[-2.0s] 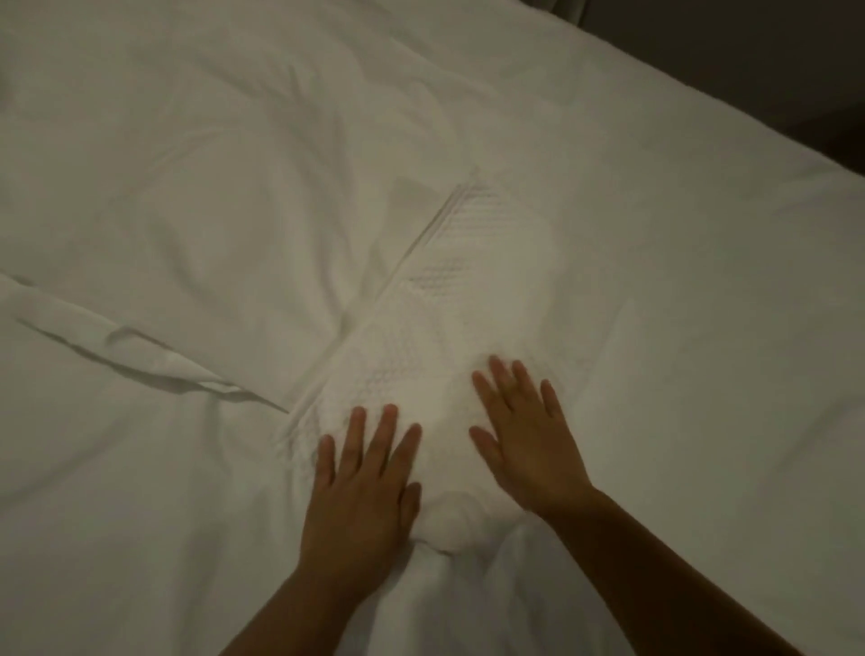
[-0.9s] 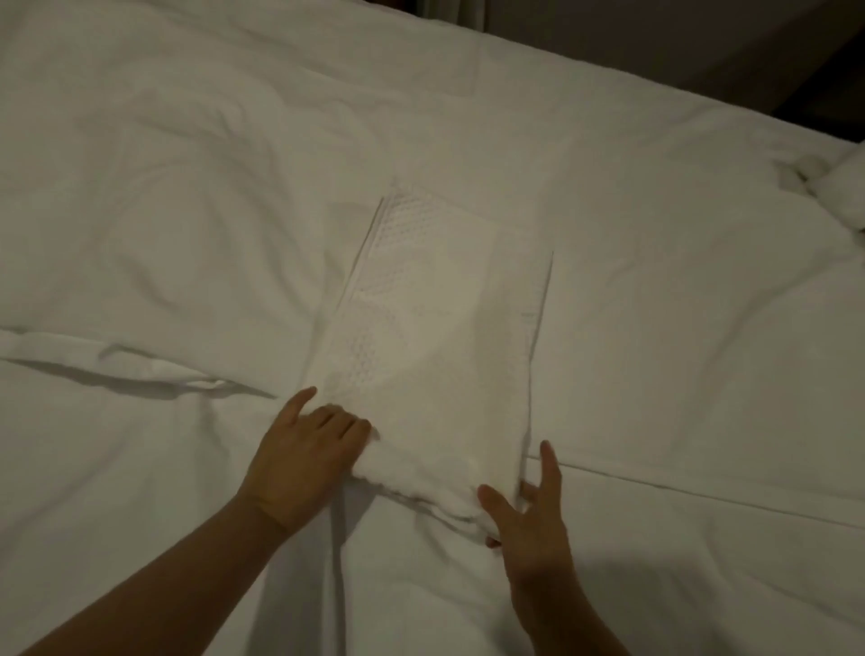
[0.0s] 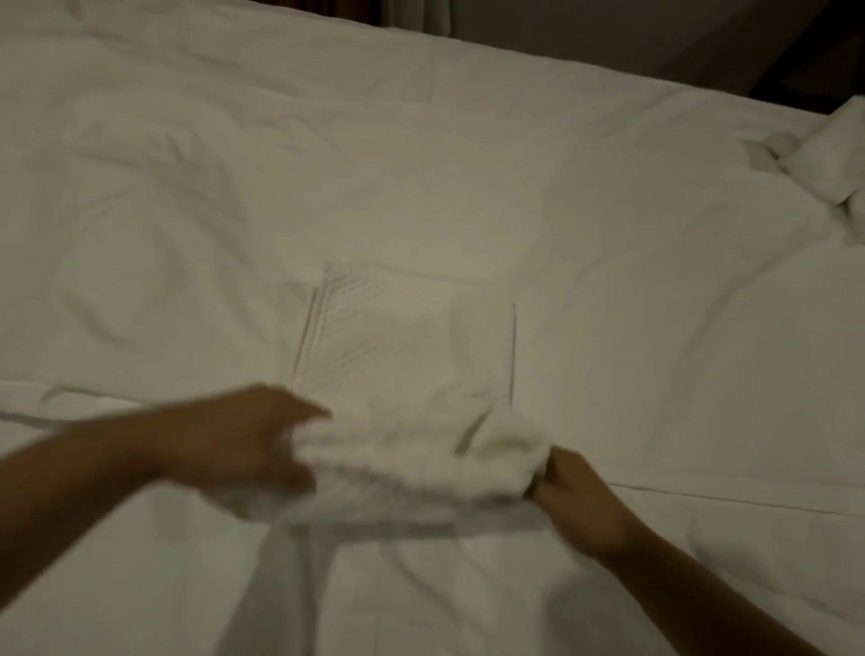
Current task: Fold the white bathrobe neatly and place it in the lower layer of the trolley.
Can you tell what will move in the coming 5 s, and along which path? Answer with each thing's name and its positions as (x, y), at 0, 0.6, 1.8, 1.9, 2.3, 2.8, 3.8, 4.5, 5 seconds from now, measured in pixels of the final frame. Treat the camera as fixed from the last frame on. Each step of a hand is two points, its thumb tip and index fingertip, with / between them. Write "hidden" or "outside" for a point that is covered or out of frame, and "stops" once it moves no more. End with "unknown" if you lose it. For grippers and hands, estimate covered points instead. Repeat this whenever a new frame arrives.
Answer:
white waffle-textured bathrobe: (406, 413) (418, 331) (431, 338) (427, 339) (426, 342) (405, 292) (480, 392) (464, 390) (465, 397)
left hand: (319, 499)/(324, 460) (349, 292)/(347, 274) (448, 316)/(439, 280) (446, 316)/(436, 277) (426, 305)/(421, 278) (245, 253)/(312, 250) (394, 317)/(369, 288) (395, 424)/(406, 448) (394, 440)/(388, 452)
right hand: (510, 483)/(487, 452) (513, 291)/(510, 301) (449, 306)/(457, 275) (452, 311)/(464, 284) (488, 316)/(538, 318) (474, 324)/(452, 294) (470, 471)/(477, 459) (558, 471)/(559, 446) (494, 384)/(513, 329)

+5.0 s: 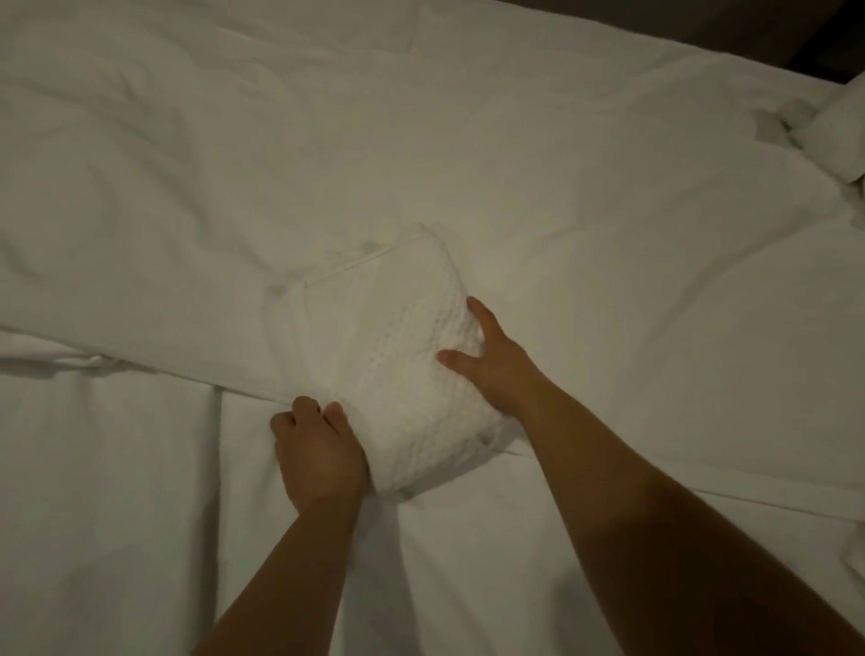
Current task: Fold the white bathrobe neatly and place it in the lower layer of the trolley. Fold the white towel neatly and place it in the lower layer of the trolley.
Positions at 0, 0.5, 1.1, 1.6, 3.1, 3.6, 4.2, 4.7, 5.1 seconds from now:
white waffle-textured bathrobe: (395, 358) (429, 451) outside hidden outside outside hidden hidden hidden
left hand: (323, 402)/(319, 414) (366, 449)/(341, 376) outside unknown
right hand: (431, 348)/(463, 294) (480, 441)/(499, 370) outside unknown

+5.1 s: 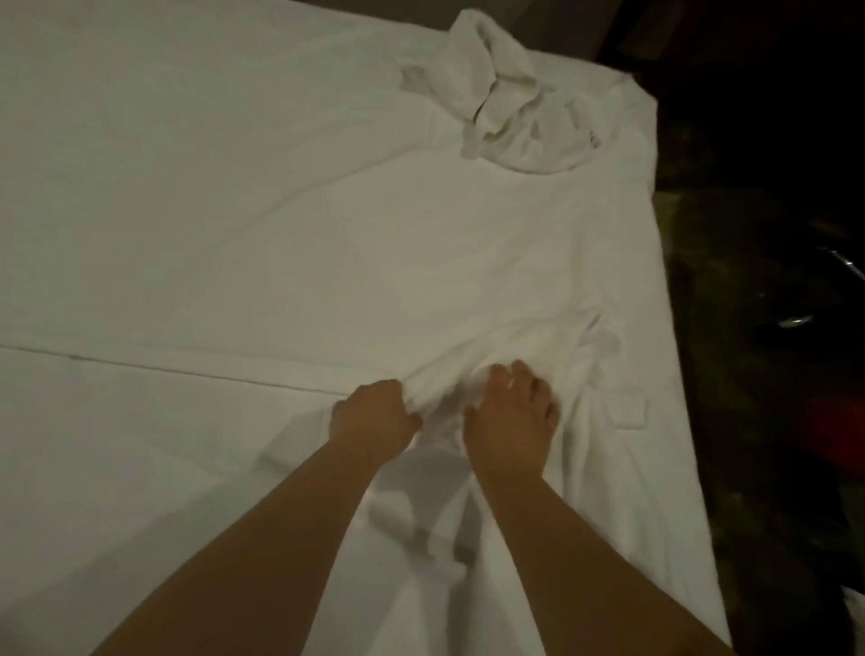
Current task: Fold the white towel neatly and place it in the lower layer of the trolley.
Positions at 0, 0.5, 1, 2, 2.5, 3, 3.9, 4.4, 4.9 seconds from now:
white towel with red flower logo: (541, 467) (343, 448) (80, 246) (263, 303) (274, 318) (286, 313) (343, 349) (347, 380) (369, 397)
left hand: (420, 408)/(396, 390) (261, 341)/(251, 354) outside (261, 416)/(266, 434) (380, 458)/(385, 454) (415, 492)/(418, 505) (440, 443)/(431, 430) outside outside
right hand: (469, 424)/(495, 386) (363, 325)/(388, 317) (164, 57)/(219, 28) (386, 322)/(396, 319) (366, 505)/(399, 491) (557, 360)/(578, 335) (545, 356)/(540, 360) (566, 382)/(562, 383) (644, 479)/(639, 484)

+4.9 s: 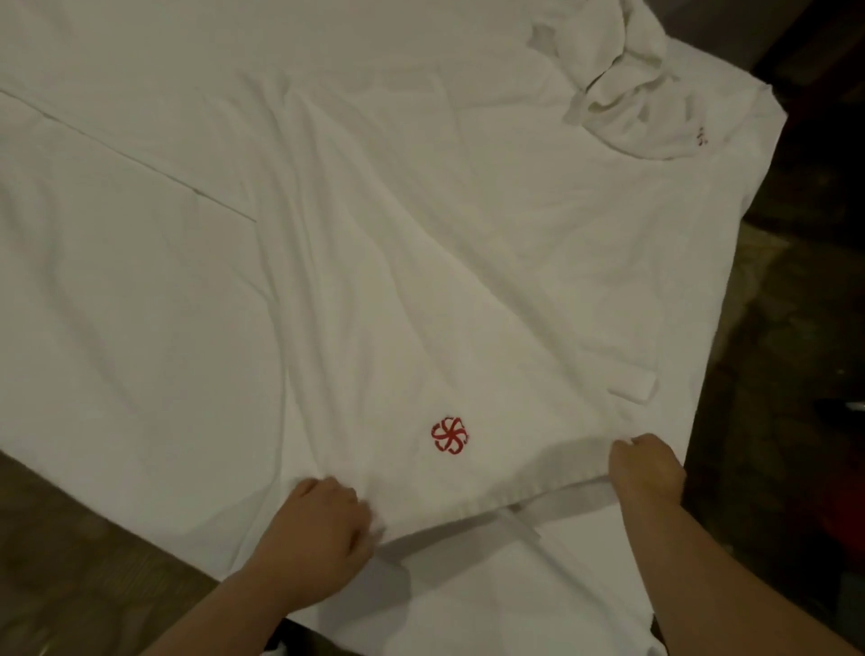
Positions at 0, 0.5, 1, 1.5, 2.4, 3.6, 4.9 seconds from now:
white towel with red flower logo: (412, 298) (393, 309) (377, 291) (343, 232) (340, 225) (391, 300) (332, 213)
left hand: (369, 538)/(350, 547) (256, 453)/(257, 469) (259, 246)/(249, 269) (218, 178)/(214, 200) (321, 164)/(317, 137) (324, 540)/(326, 520) (184, 111)/(187, 125)
right hand: (632, 449)/(626, 455) (630, 440)/(634, 449) (499, 241)/(518, 243) (488, 184)/(507, 192) (350, 144)/(357, 129) (629, 488)/(621, 440) (449, 63)/(454, 76)

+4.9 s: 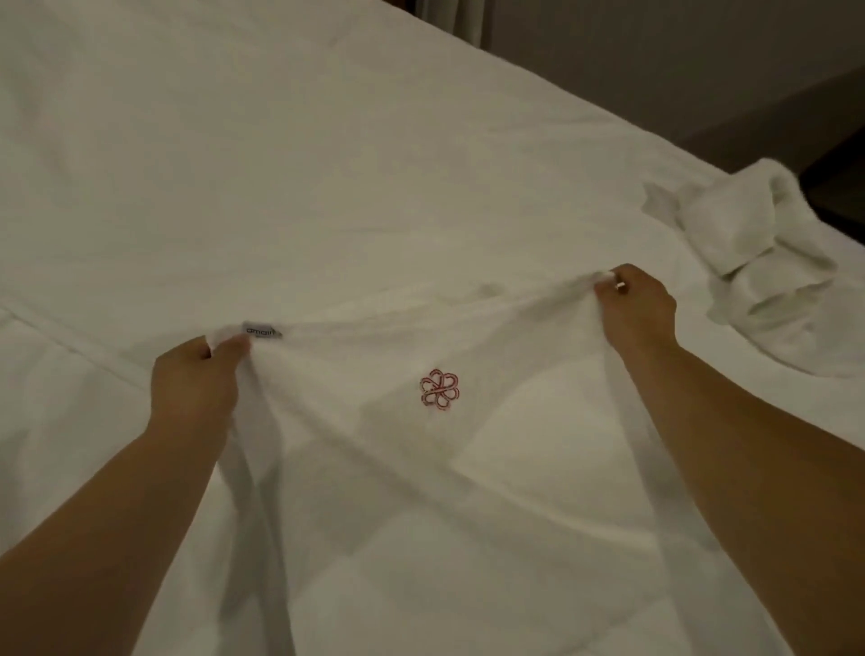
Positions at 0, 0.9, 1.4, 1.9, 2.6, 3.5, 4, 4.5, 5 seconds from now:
white towel with red flower logo: (459, 494) (451, 434) (435, 438) (450, 455) (498, 515) (496, 498) (505, 508) (495, 554) (550, 503)
left hand: (243, 330)/(247, 354) (249, 307)/(259, 319) (430, 433)/(413, 374) (374, 508)/(321, 459) outside (270, 403)/(252, 413) unknown
right hand: (610, 273)/(605, 280) (556, 239)/(563, 241) (422, 411)/(410, 368) (671, 445)/(706, 422) (751, 561)/(768, 554) outside outside outside (719, 570)/(732, 617)

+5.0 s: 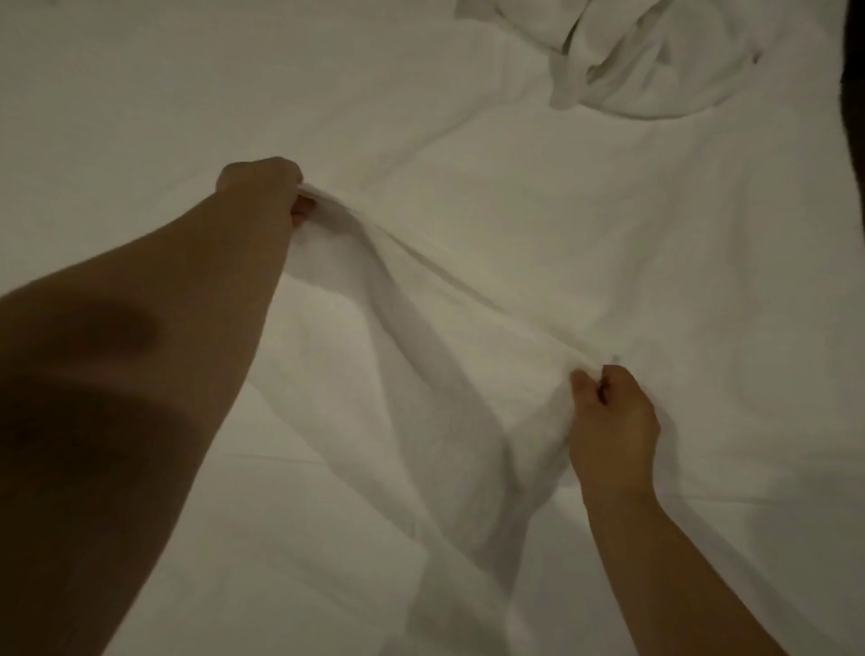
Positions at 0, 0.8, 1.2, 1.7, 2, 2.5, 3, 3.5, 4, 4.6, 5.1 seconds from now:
white towel with red flower logo: (412, 372) (412, 343) (406, 342) (392, 347) (388, 354) (404, 395) (361, 364) (313, 368) (362, 350) (386, 396) (598, 478)
left hand: (302, 182)/(300, 182) (384, 275)/(373, 228) (425, 369)/(424, 323) (477, 509)/(500, 454) (470, 512)/(467, 469) (472, 604)/(469, 545) (267, 405)/(268, 411) (207, 360)/(169, 350) (328, 315)/(290, 256) (352, 395)/(321, 322) (519, 450)/(560, 429)
right hand: (582, 365)/(589, 402) (451, 399)/(450, 353) (451, 436)/(446, 384) (567, 432)/(540, 362) (601, 361)/(572, 331) (595, 431)/(566, 419) (391, 242)/(388, 238) (327, 216)/(329, 183) (414, 327)/(473, 279) (438, 408)/(453, 332) (659, 505)/(665, 443)

